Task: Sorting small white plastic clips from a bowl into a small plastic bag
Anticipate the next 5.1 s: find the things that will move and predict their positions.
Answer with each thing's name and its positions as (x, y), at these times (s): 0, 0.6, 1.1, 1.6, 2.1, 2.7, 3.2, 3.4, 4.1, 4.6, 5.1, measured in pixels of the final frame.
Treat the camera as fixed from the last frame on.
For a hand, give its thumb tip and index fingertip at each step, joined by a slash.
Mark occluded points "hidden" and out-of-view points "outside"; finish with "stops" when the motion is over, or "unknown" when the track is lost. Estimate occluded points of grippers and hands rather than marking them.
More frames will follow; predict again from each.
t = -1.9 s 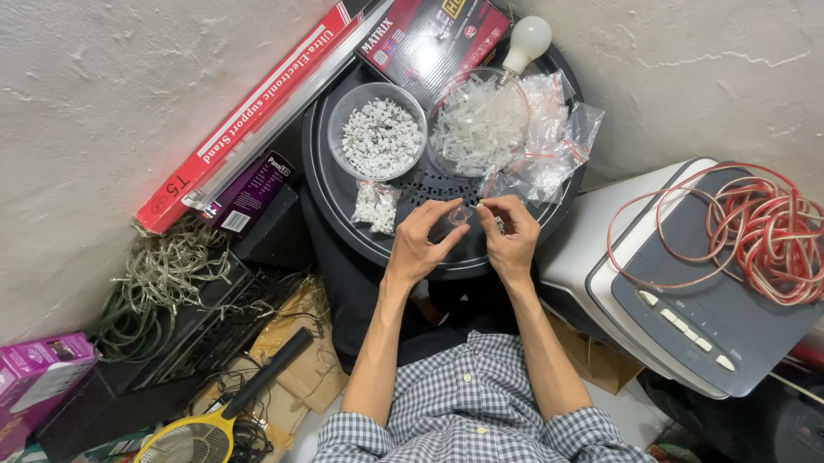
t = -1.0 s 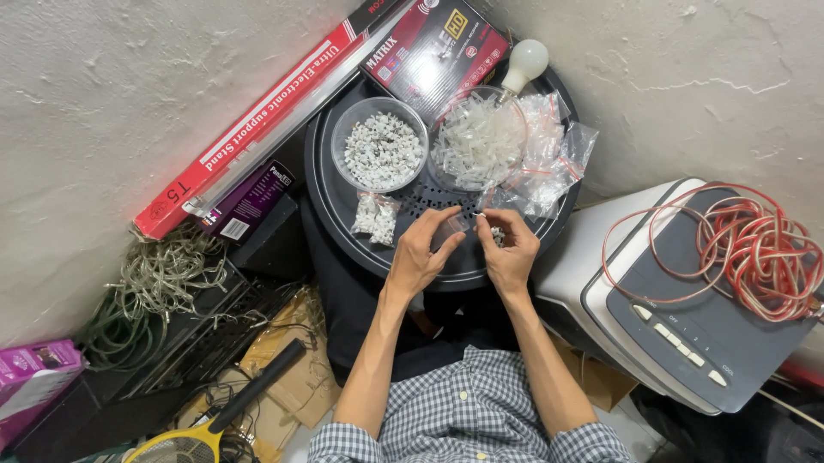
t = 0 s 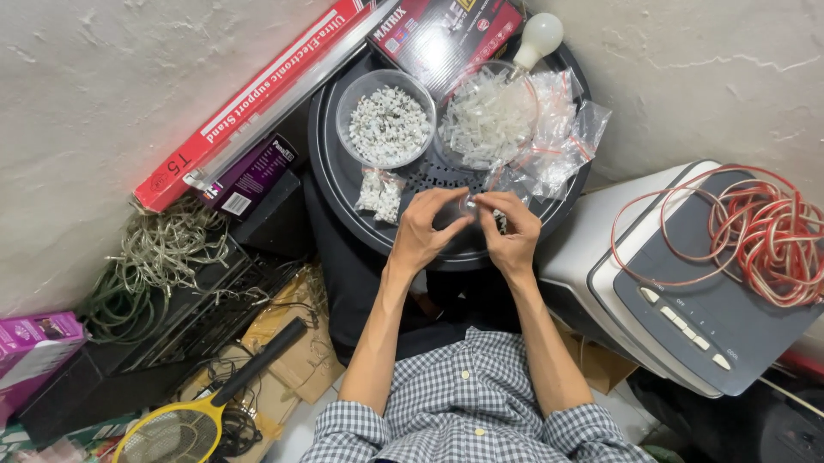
small clear zip bag: (456, 211) (452, 203) (451, 204) (447, 200) (446, 199) (450, 194) (453, 199) stops
small white cable clip: hidden hidden hidden (510, 184) (488, 177) (486, 179) (474, 191) (465, 192) hidden hidden hidden
small white cable clip: hidden hidden hidden hidden hidden hidden hidden hidden (492, 211) (488, 197) (476, 198)
left hand: (473, 219)/(468, 190) (470, 210)/(461, 181) (468, 210)/(461, 183) (465, 205)/(457, 181) (464, 203)/(456, 178) (466, 200)/(458, 175) (469, 208)/(461, 177) (469, 209)/(465, 181) (469, 208)/(462, 180) (465, 204)/(462, 178) (473, 213)/(466, 185)
right hand: (478, 202)/(476, 195) (486, 203)/(504, 188) (501, 191)/(501, 182) (507, 186)/(511, 179) (489, 180)/(490, 175) (490, 178)/(488, 176) (476, 191)/(479, 187) (467, 194)/(467, 188) (490, 217)/(496, 198) (493, 199)/(487, 194) (480, 196)/(476, 193)

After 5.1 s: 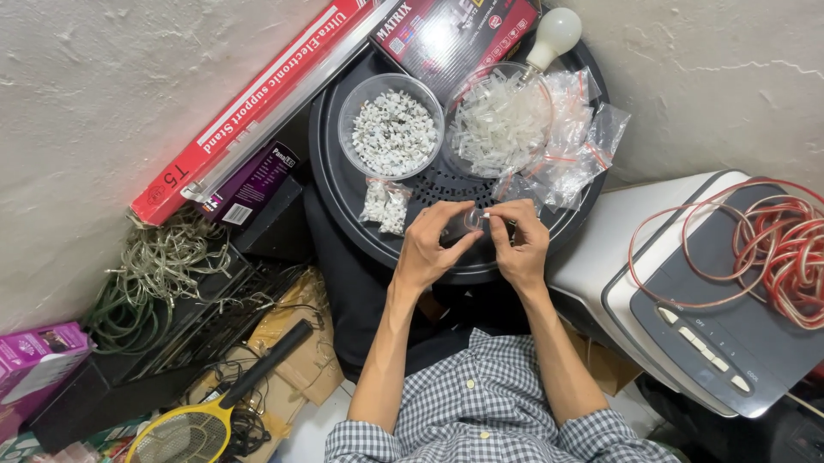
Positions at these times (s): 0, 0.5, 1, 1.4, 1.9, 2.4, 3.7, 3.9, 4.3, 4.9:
small white cable clip: hidden hidden hidden (507, 201) (493, 214) (481, 218) hidden hidden hidden hidden
small white cable clip: hidden hidden hidden hidden hidden hidden hidden hidden (519, 218) (495, 223)
right hand: (490, 213)/(485, 209) (529, 209)/(516, 199) (513, 209)/(516, 200) (505, 204)/(508, 198) (488, 215)/(499, 212) (483, 217)/(484, 214) (517, 221)/(515, 210) (515, 221)/(513, 205) (523, 219)/(520, 209) (494, 224)/(501, 215)

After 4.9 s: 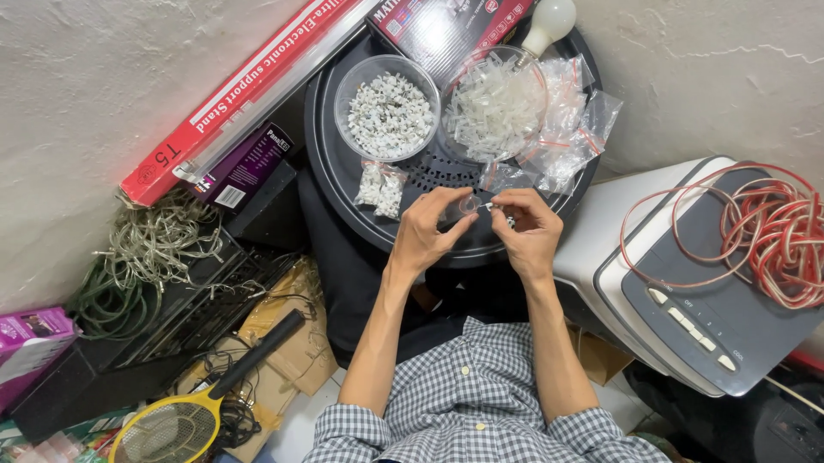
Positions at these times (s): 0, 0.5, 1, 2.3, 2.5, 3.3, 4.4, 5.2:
left hand: (476, 216)/(472, 191) (475, 214)/(471, 189) (465, 203)/(467, 181) (477, 215)/(471, 184) (465, 207)/(459, 175) (480, 219)/(477, 190) (481, 217)/(477, 190) (476, 210)/(471, 176)
right hand: (488, 207)/(495, 198) (489, 195)/(491, 187) (496, 189)/(498, 185) (513, 193)/(501, 169) (518, 201)/(505, 185) (480, 201)/(481, 193) (514, 201)/(513, 194) (489, 189)/(492, 176)

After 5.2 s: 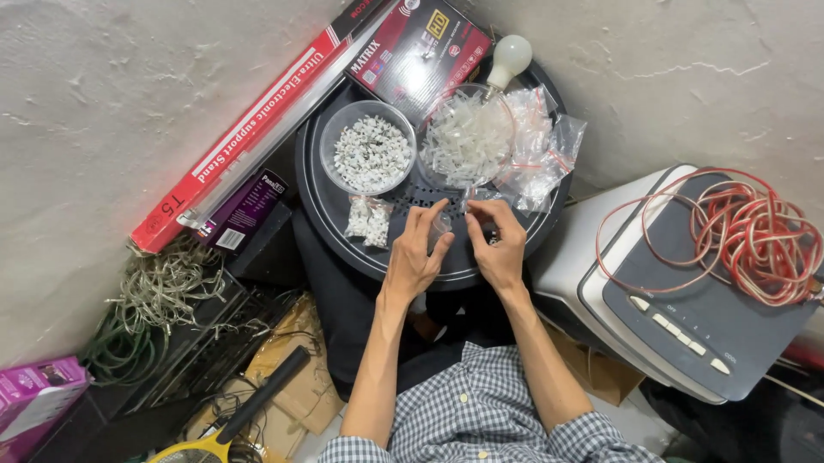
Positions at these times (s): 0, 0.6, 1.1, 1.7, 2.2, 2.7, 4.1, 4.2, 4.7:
right hand: (466, 213)/(467, 200) (476, 213)/(486, 200) (455, 219)/(449, 214) (457, 227)/(447, 214) (465, 220)/(459, 196) (452, 223)/(445, 193) (500, 227)/(492, 218) (499, 224)/(494, 217) (500, 220)/(497, 214)

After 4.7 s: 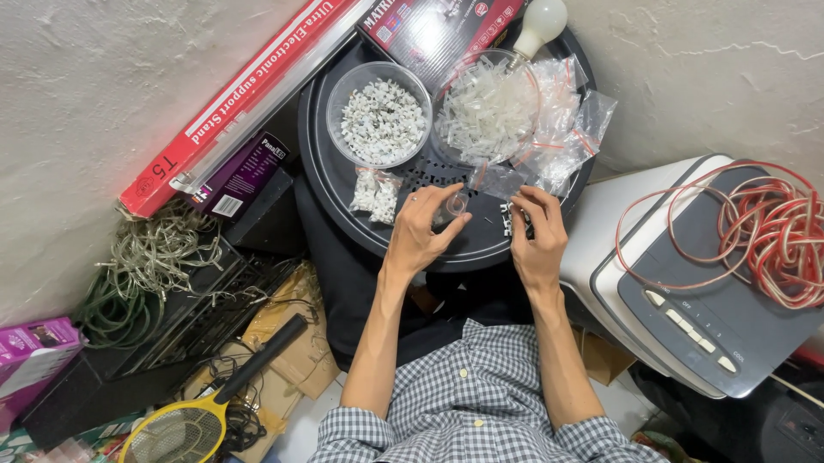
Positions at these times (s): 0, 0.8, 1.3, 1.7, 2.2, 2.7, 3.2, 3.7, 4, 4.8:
right hand: (517, 203)/(514, 197) (476, 196)/(484, 203) (502, 220)/(494, 210) (483, 227)/(488, 225) (490, 206)/(490, 207) (494, 201)/(473, 192) (498, 211)/(507, 192) (508, 206)/(505, 198) (509, 203)/(511, 194) (473, 205)/(485, 192)

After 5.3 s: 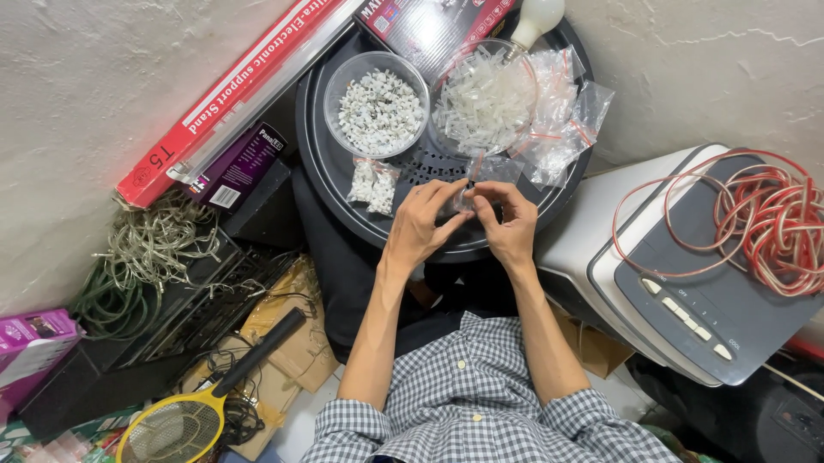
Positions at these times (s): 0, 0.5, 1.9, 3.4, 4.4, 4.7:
small clear zip bag: (460, 202) (454, 202) (458, 202) (443, 193) stops
left hand: (470, 213)/(469, 182) (466, 209)/(456, 165) (472, 208)/(467, 181) (456, 200)/(450, 170) stops
right hand: (471, 196)/(475, 185) (450, 211)/(451, 174) (508, 195)/(507, 189) (465, 179)/(469, 171) (490, 170)/(477, 154) (507, 198)/(504, 178)

